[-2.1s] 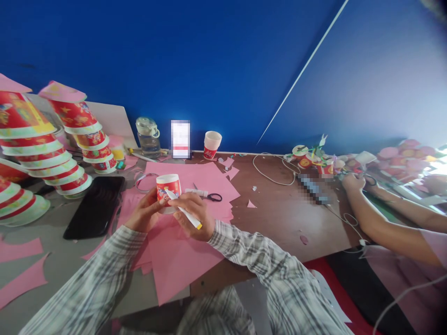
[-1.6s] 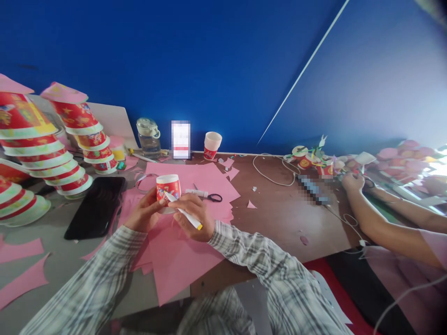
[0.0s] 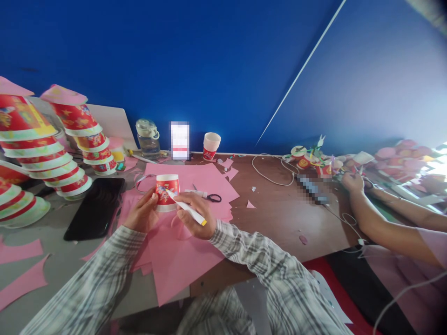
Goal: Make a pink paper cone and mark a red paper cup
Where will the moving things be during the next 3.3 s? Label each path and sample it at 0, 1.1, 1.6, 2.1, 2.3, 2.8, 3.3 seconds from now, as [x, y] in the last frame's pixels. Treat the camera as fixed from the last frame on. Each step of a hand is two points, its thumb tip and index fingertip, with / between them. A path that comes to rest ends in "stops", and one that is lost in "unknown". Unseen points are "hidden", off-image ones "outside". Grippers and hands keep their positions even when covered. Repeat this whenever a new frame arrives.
white marker with yellow end: [188, 209] [191, 208] [188, 209] [190, 207] [191, 206] [196, 202] [197, 200]
left hand: [157, 195]/[165, 186] [159, 195]/[168, 186] [164, 204]/[171, 188] [168, 207]/[170, 189] [167, 206]/[170, 189] [161, 206]/[168, 189] [157, 206]/[165, 191]
right hand: [180, 212]/[175, 200] [182, 208]/[177, 198] [178, 209]/[173, 199] [181, 207]/[176, 198] [182, 205]/[178, 196] [187, 200]/[183, 191] [190, 198]/[185, 191]

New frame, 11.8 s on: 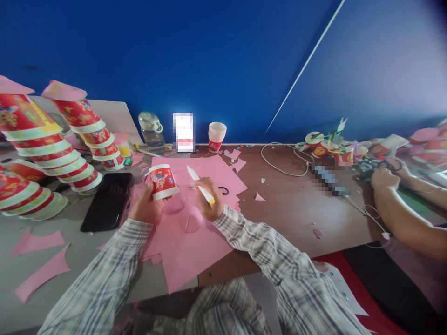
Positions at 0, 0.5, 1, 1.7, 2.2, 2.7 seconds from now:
white marker with yellow end: [201, 186] [192, 204] [195, 202] [195, 205] [198, 193] [196, 184]
right hand: [197, 192]/[193, 185] [185, 210]/[181, 198] [188, 203]/[185, 192] [187, 203]/[183, 193] [191, 194]/[188, 183] [186, 196]/[191, 175]

